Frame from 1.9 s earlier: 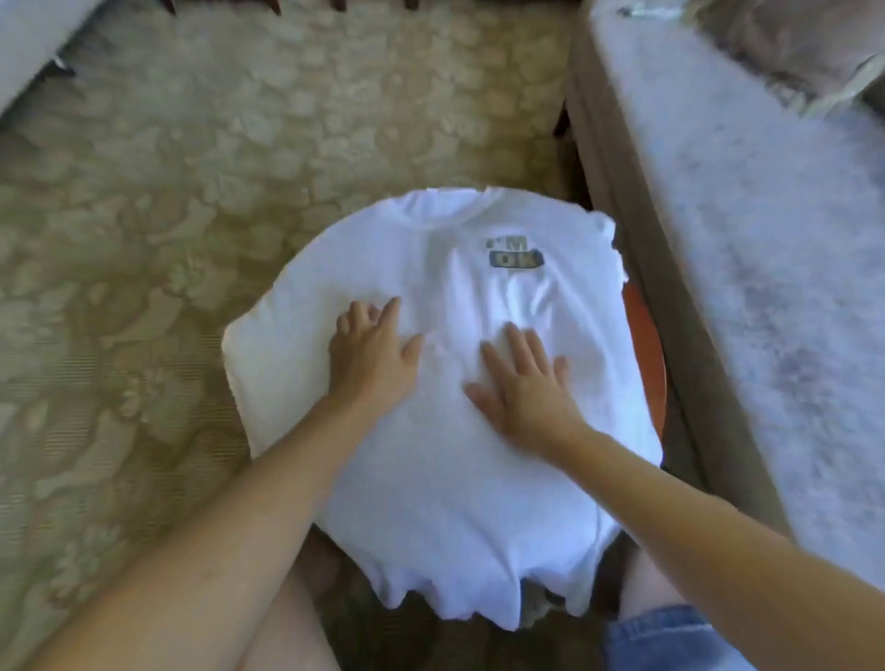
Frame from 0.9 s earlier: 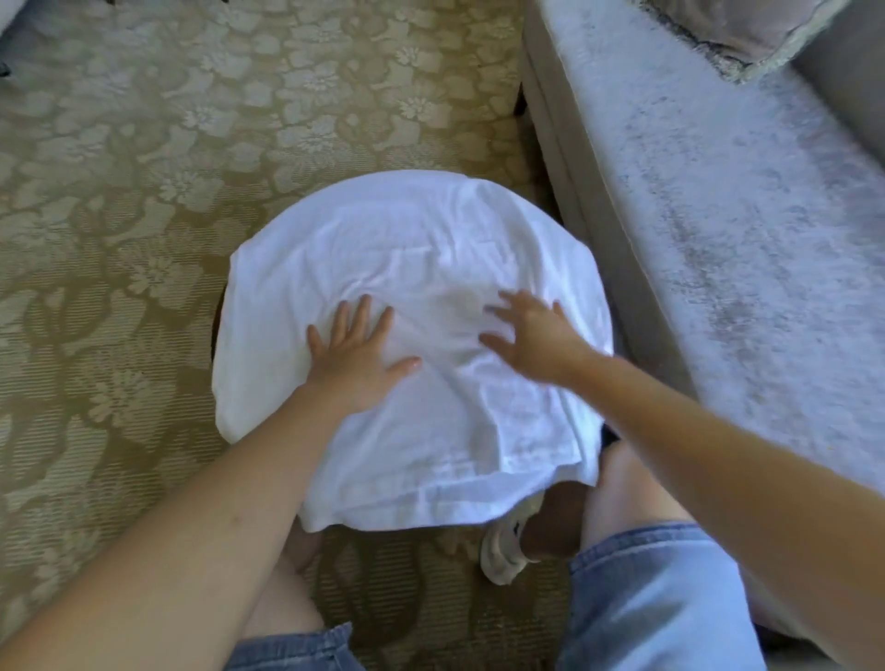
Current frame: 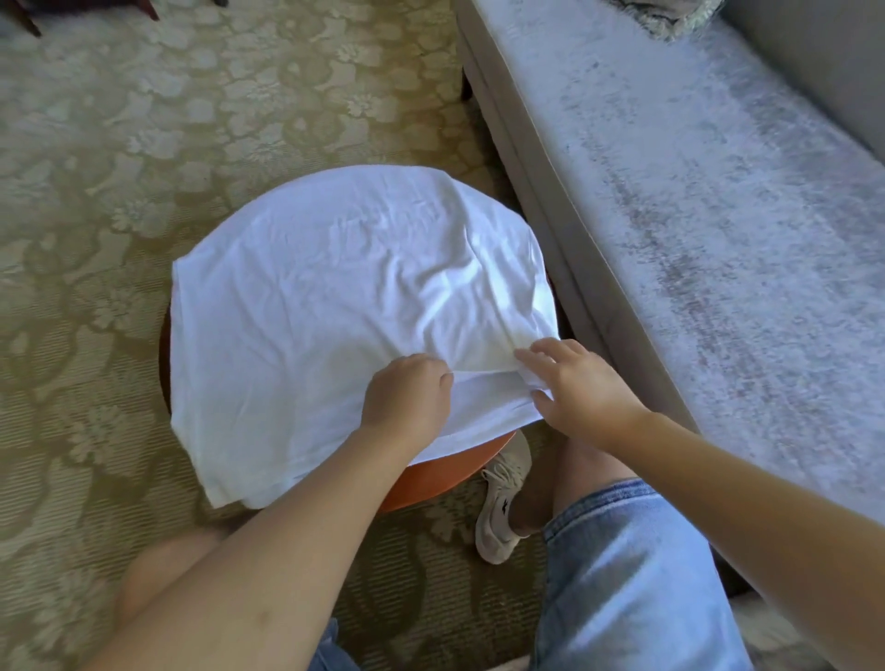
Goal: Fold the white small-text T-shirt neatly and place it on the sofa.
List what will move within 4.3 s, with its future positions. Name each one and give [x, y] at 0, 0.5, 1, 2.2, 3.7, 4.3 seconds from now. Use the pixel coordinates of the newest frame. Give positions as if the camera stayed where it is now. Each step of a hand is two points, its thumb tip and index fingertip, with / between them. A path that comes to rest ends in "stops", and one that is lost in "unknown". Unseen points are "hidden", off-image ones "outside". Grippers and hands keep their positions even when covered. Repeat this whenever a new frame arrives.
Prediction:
white small-text T-shirt: [362, 311] [359, 302] [362, 304] [350, 317] [340, 329] [405, 369]
left hand: [439, 365]/[435, 389] [420, 332]/[420, 352] [379, 328]/[382, 343] [340, 423]/[282, 374] [185, 453]/[190, 432] [88, 408]/[89, 378]
right hand: [544, 404]/[524, 365] [556, 367]/[533, 347] [571, 369]/[573, 322] [497, 329]/[472, 315] [506, 334]/[497, 316] [709, 387]/[684, 366]

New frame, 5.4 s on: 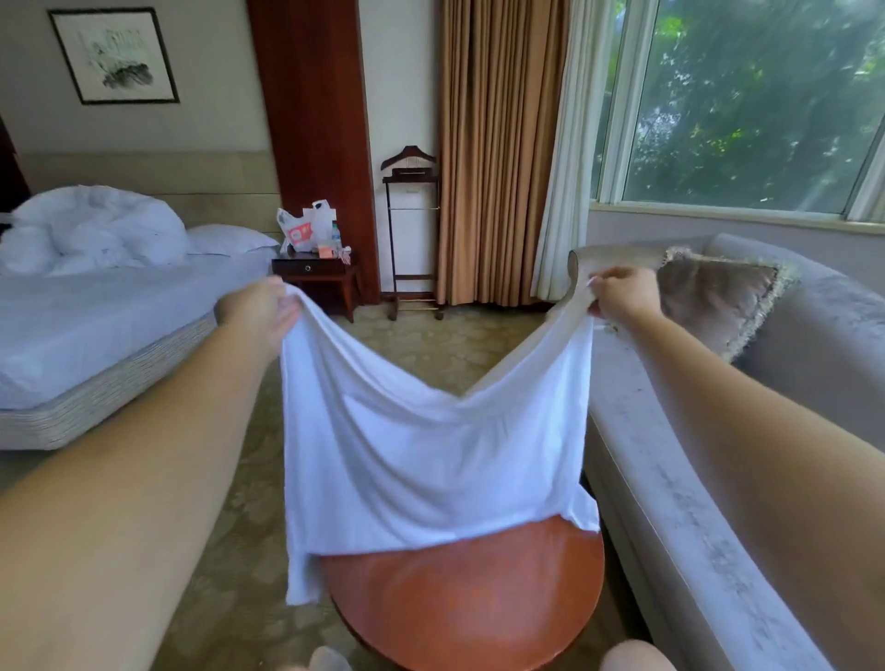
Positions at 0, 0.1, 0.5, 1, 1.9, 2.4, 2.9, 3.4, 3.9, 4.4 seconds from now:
white small-text T-shirt: [442, 463] [442, 470] [428, 332] [461, 440] [471, 553] [457, 544] [467, 553] [458, 558] [467, 563] [473, 568]
left hand: [284, 293]/[282, 282] [300, 311]/[303, 305] [274, 196]/[272, 190] [269, 347]/[284, 338] [401, 529]/[378, 507] [409, 525]/[388, 495] [438, 577]/[409, 540] [423, 538]/[398, 521] [394, 526]/[374, 502] [360, 515]/[338, 506]
right hand: [599, 287]/[588, 283] [578, 299]/[567, 295] [590, 162]/[579, 149] [681, 317]/[663, 315] [559, 502]/[566, 489] [479, 524]/[492, 495] [511, 574]/[524, 537] [468, 543]/[488, 512] [420, 522]/[440, 493] [425, 543]/[441, 509]

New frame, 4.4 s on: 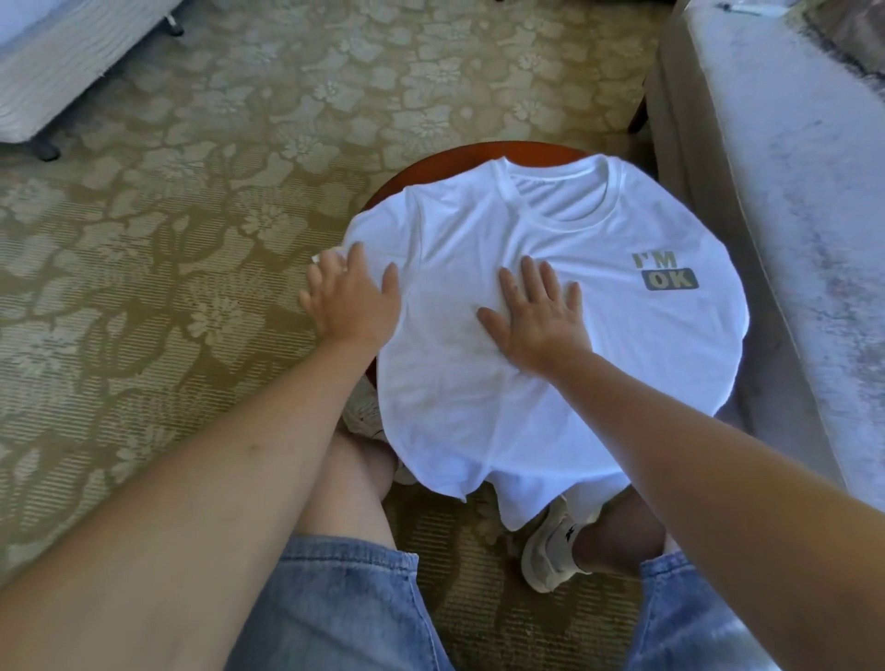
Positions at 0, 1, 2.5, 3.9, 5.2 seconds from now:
white small-text T-shirt: [546, 346] [540, 330] [521, 328] [532, 327] [524, 327]
left hand: [390, 261]/[357, 246] [358, 263]/[304, 214] [470, 282]/[439, 243] [593, 288]/[571, 249] [592, 291]/[573, 251]
right hand: [483, 308]/[506, 266] [478, 304]/[503, 261] [526, 307]/[558, 267] [732, 228]/[707, 236] [753, 230]/[758, 220]

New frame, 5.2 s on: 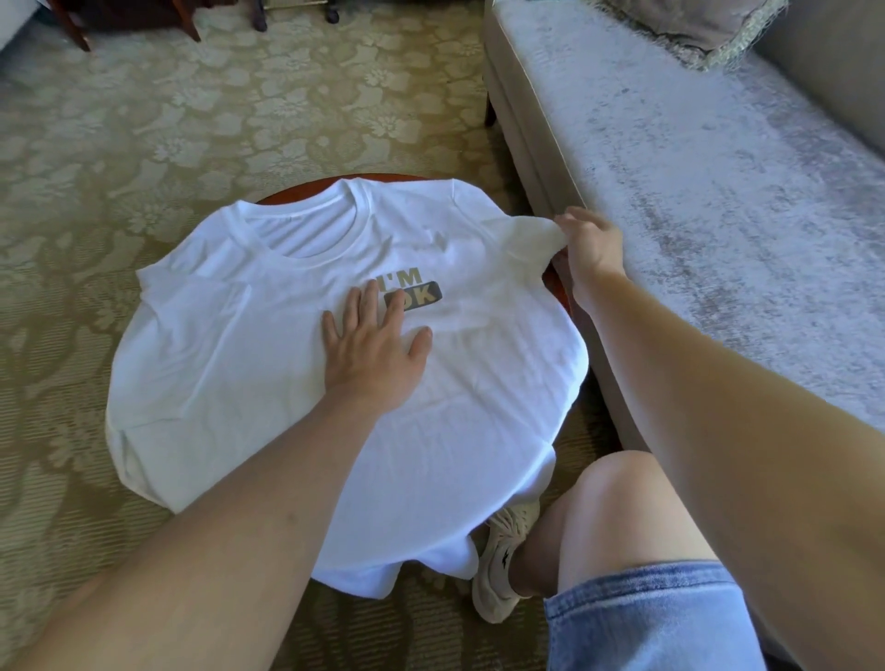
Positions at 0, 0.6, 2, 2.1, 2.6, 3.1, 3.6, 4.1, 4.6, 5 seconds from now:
white small-text T-shirt: [366, 380] [367, 375] [368, 384] [368, 383] [361, 386] [371, 377] [373, 373] [369, 378] [362, 352] [365, 338]
left hand: [421, 326]/[396, 286] [442, 324]/[421, 282] [303, 326]/[258, 297] [303, 327]/[257, 298] [300, 327]/[256, 298] [304, 317]/[256, 286] [254, 301]/[205, 272] [146, 458]/[86, 412] [123, 245]/[57, 209] [197, 402]/[118, 386]
right hand: [558, 223]/[566, 209] [600, 249]/[618, 262] [455, 289]/[466, 289] [452, 273]/[473, 276] [481, 295]/[499, 315] [450, 292]/[472, 256] [507, 251]/[562, 214] [595, 374]/[616, 343] [526, 163]/[552, 127] [540, 328]/[554, 331]

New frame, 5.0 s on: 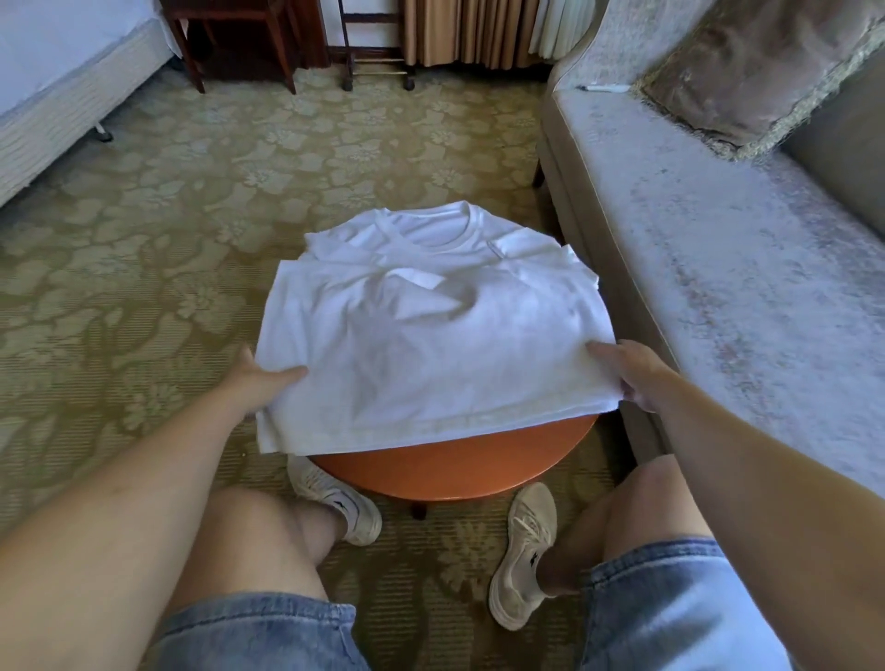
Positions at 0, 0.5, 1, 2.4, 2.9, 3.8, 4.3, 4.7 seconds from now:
white small-text T-shirt: [436, 339] [439, 339] [452, 356] [449, 411] [446, 311] [439, 321] [446, 338] [446, 335]
left hand: [308, 366]/[246, 347] [260, 398]/[229, 343] [260, 351]/[263, 346] [131, 268]/[152, 248] [255, 160]/[268, 159] [336, 314]/[309, 289] [336, 339]/[278, 302] [325, 347]/[266, 305]
right hand: [583, 346]/[593, 353] [627, 372]/[647, 339] [651, 361]/[642, 369] [736, 289]/[711, 300] [631, 178]/[616, 189] [455, 328]/[477, 298] [469, 350]/[492, 316] [463, 347]/[487, 313]

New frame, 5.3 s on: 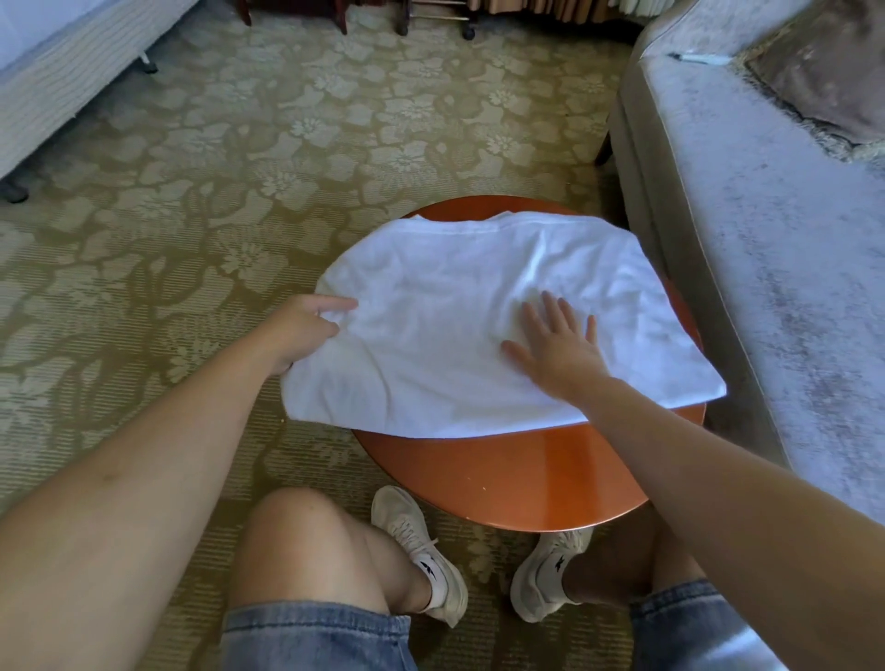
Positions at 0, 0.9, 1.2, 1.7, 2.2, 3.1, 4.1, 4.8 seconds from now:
white small-text T-shirt: [491, 325] [601, 344] [581, 338] [543, 351] [540, 348] [575, 340] hidden outside
left hand: [334, 324]/[352, 294] [631, 281]/[608, 244] [559, 360]/[529, 310] [511, 315]/[500, 323] [469, 313]/[425, 254] [493, 266]/[515, 251] unknown
right hand: [507, 340]/[527, 299] [704, 327]/[677, 343] [656, 359]/[642, 337] [609, 302]/[611, 269] [616, 356]/[657, 325] [692, 365]/[684, 320] unknown

